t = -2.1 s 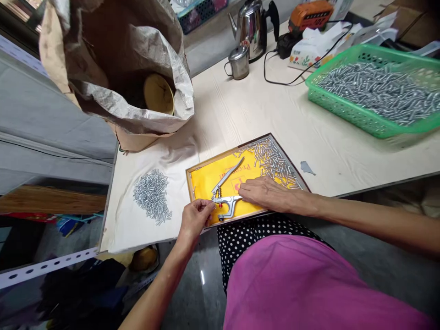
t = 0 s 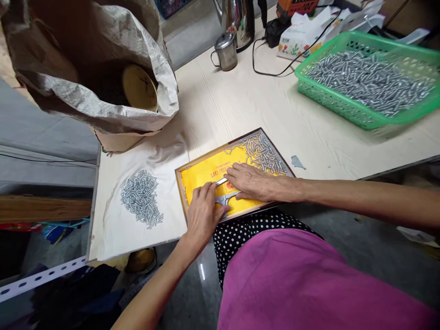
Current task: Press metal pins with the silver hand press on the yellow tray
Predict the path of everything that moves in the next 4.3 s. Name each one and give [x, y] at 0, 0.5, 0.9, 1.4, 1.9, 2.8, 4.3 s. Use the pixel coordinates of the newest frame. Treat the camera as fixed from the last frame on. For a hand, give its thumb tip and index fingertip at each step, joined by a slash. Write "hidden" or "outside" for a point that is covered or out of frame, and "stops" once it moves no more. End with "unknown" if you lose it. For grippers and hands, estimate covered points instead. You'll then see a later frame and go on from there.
silver hand press: [222, 192] [225, 191] [220, 186] [213, 196] [213, 195] [210, 195] [216, 192]
small metal pin: hidden hidden hidden hidden hidden [191, 203] [211, 211]
left hand: [224, 203]/[218, 186] [226, 196]/[224, 191] [225, 198]/[226, 189] [173, 191]/[176, 188] [149, 190]/[152, 192] [191, 202]/[189, 203] [218, 208]/[211, 214]
right hand: [236, 197]/[230, 182] [237, 188]/[235, 190] [229, 187]/[227, 176] [226, 169]/[226, 173] [226, 170]/[226, 173] [229, 204]/[229, 201] [238, 197]/[235, 201]

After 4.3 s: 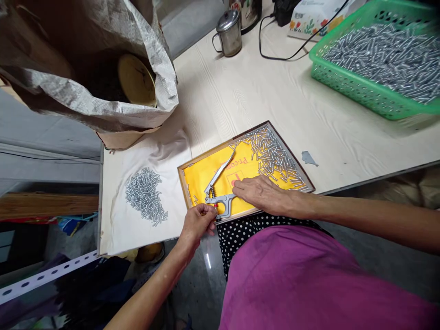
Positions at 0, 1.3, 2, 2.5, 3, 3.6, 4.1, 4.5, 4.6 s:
right hand: [243, 196]/[240, 199] [246, 195]/[238, 198] [245, 196]/[239, 199] [240, 199]/[226, 175] [237, 197]/[229, 174] [237, 197]/[226, 178] [237, 199]/[229, 177] [241, 198]/[228, 168] [239, 198]/[229, 168]

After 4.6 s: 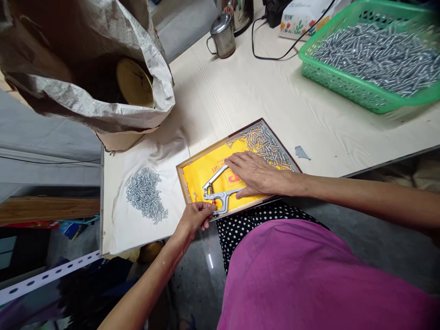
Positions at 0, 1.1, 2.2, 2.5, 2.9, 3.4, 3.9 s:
left hand: [222, 203]/[214, 213] [226, 187]/[226, 183] [226, 199]/[229, 193] [197, 206]/[200, 210] [207, 207]/[208, 209] [172, 196]/[177, 193] [156, 194]/[160, 196]
right hand: [236, 193]/[226, 165] [234, 184]/[232, 183] [224, 173]/[226, 168] [228, 201]/[231, 197] [227, 194]/[232, 192] [231, 186]/[236, 185] [230, 186]/[235, 184]

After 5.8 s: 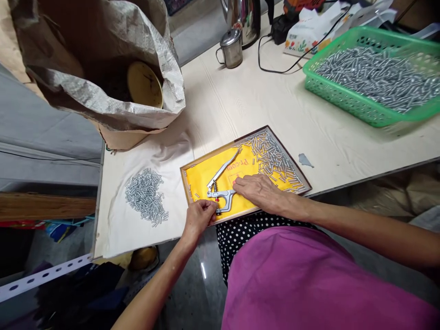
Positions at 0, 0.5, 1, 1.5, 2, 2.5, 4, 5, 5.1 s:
silver hand press: [221, 188] [221, 191] [221, 192] [232, 190] [222, 192] stops
left hand: [218, 203]/[217, 211] [218, 206]/[217, 217] [223, 200]/[219, 190] [232, 199]/[231, 188] [217, 192]/[213, 190] [213, 211]/[214, 217] [214, 207]/[213, 210] [217, 210]/[213, 220] [217, 210]/[213, 220]
right hand: [243, 191]/[240, 196] [237, 195]/[226, 171] [237, 192]/[225, 178] [241, 191]/[239, 188] [240, 200]/[236, 186] [237, 198]/[239, 199] [238, 196]/[239, 197] [237, 202]/[231, 186] [236, 202]/[225, 176]

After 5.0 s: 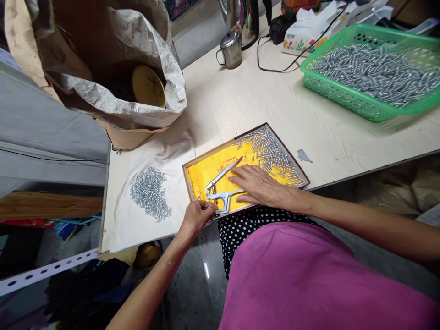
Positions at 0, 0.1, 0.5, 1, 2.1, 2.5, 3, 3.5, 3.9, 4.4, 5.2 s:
small metal pin: hidden hidden hidden hidden hidden hidden hidden [169, 194] [216, 201] [221, 201] [221, 203]
left hand: [218, 205]/[214, 215] [218, 206]/[214, 214] [217, 206]/[214, 215] [220, 201]/[216, 200] [236, 197]/[236, 195] [176, 187]/[176, 187] [162, 193]/[165, 194] [171, 191]/[172, 194] [219, 200]/[215, 205] [223, 199]/[219, 208] [221, 201]/[220, 207]
right hand: [237, 197]/[231, 182] [237, 198]/[225, 172] [237, 197]/[225, 169] [237, 194]/[234, 180] [235, 170]/[237, 169] [231, 173]/[233, 170] [234, 194]/[238, 195] [237, 192]/[237, 196] [243, 188]/[241, 193] [244, 188]/[240, 190] [244, 189]/[239, 190]

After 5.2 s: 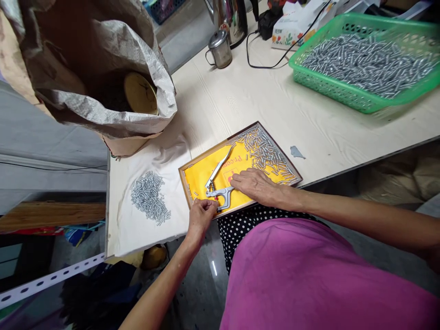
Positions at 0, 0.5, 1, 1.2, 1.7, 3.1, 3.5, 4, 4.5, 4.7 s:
silver hand press: [220, 186] [220, 186] [221, 187] [222, 187] [229, 182] [207, 182] [219, 179] [227, 187] [224, 186] [221, 183]
left hand: [217, 202]/[217, 208] [219, 204]/[217, 213] [218, 203]/[216, 212] [220, 201]/[214, 197] [233, 190]/[226, 174] [211, 193]/[219, 193] [169, 190]/[176, 184] [159, 198]/[163, 202] [159, 195]/[161, 198] [156, 194]/[158, 195]
right hand: [240, 189]/[234, 190] [236, 189]/[223, 170] [236, 188]/[232, 173] [237, 188]/[234, 177] [242, 186]/[240, 174] [214, 167]/[215, 165] [225, 154]/[231, 154] [230, 163]/[233, 163] [233, 192]/[235, 187] [230, 188]/[232, 189]

